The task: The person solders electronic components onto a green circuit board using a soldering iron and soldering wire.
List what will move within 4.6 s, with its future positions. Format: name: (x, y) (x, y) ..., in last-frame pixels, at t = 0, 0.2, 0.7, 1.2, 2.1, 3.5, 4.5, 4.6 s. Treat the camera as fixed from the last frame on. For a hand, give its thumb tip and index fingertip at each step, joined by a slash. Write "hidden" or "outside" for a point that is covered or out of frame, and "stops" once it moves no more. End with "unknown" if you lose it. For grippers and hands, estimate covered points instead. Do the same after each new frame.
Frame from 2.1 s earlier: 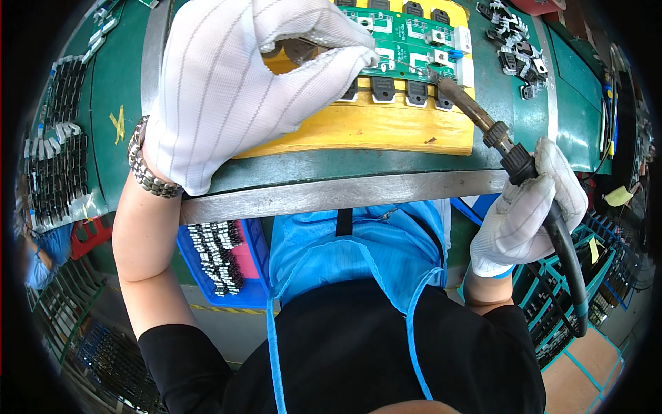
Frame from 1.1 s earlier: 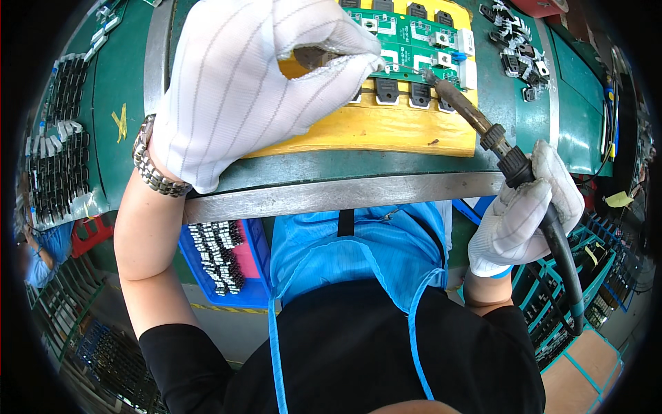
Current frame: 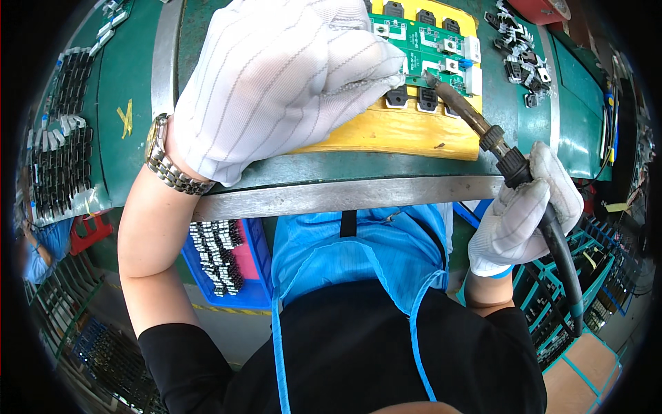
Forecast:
soldering iron with black handle: (511, 164) (512, 165) (519, 167) (505, 160) (510, 162) (490, 154) (479, 150) (479, 149)
thin solder wire: (412, 77) (408, 74) (397, 67) (384, 59) (372, 34) (374, 68) (358, 68) (358, 69)
left hand: (364, 84)/(405, 62) (349, 95)/(368, 86) (353, 142)/(372, 127) (336, 58)/(347, 28) (328, 38)/(342, 12) (366, 61)/(366, 38) (333, 62)/(349, 40) (334, 63)/(354, 43)
right hand: (526, 182)/(525, 154) (522, 182)/(522, 155) (531, 185)/(525, 152) (517, 186)/(515, 148) (524, 188)/(516, 148) (494, 174)/(501, 143) (487, 183)/(493, 132) (479, 179)/(486, 129)

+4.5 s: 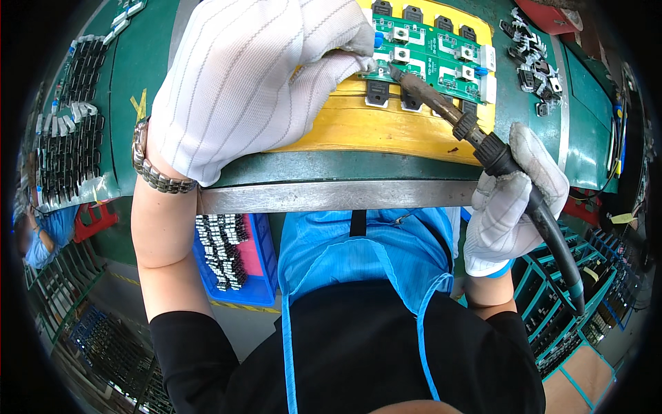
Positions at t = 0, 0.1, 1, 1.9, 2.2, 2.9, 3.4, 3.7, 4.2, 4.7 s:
soldering iron with black handle: (492, 154) (492, 154) (507, 158) (483, 153) (479, 156) (526, 169) (595, 98) (583, 154) (488, 149) (479, 145)
thin solder wire: (380, 68) (379, 69) (383, 135) (375, 68) (372, 73) outside outside (349, 12) (358, 67) (357, 67)
left hand: (355, 61)/(372, 40) (356, 62)/(376, 44) (335, 129)/(360, 103) (319, 77)/(339, 58) (352, 72)/(379, 51) outside outside (307, 7)/outside (335, 64)/(334, 38) (334, 69)/(325, 51)
right hand: (498, 186)/(506, 138) (491, 182)/(499, 135) (510, 191)/(521, 142) (470, 185)/(487, 136) (464, 188)/(483, 140) (535, 201)/(542, 156) (585, 82)/(596, 62) (612, 190)/(594, 134) (500, 183)/(504, 126) (480, 185)/(503, 130)

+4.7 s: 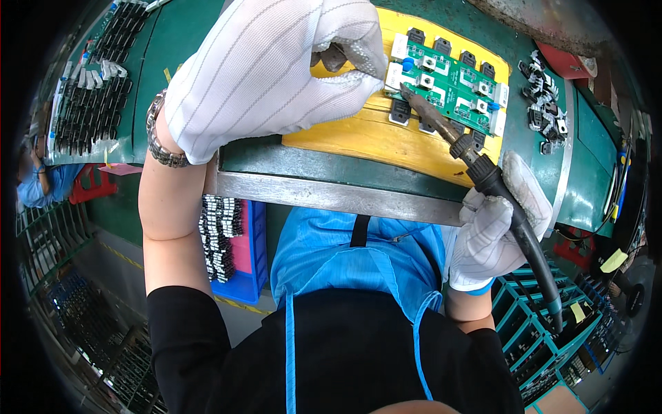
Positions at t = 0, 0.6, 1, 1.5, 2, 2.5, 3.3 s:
soldering iron with black handle: (484, 173) (482, 173) (482, 174) (539, 168) (512, 138) (518, 177) (519, 125)
yellow work pad: (397, 99) (397, 99) (397, 99) (406, 91) (387, 90) (397, 123) (389, 97)
green circuit board with components: (447, 84) (447, 84) (447, 84) (447, 85) (428, 69) (412, 81) (355, 78)
left hand: (369, 84)/(365, 67) (379, 87)/(382, 78) (378, 81)/(386, 63) outside (313, 12)/(288, 17) (324, 16)/outside (250, 142)/(263, 116)
right hand: (480, 208)/(508, 163) (473, 207)/(487, 160) (467, 208)/(485, 160) (478, 178)/(515, 165) (479, 156)/(489, 127) (428, 224)/(495, 193) (495, 144)/(503, 108)

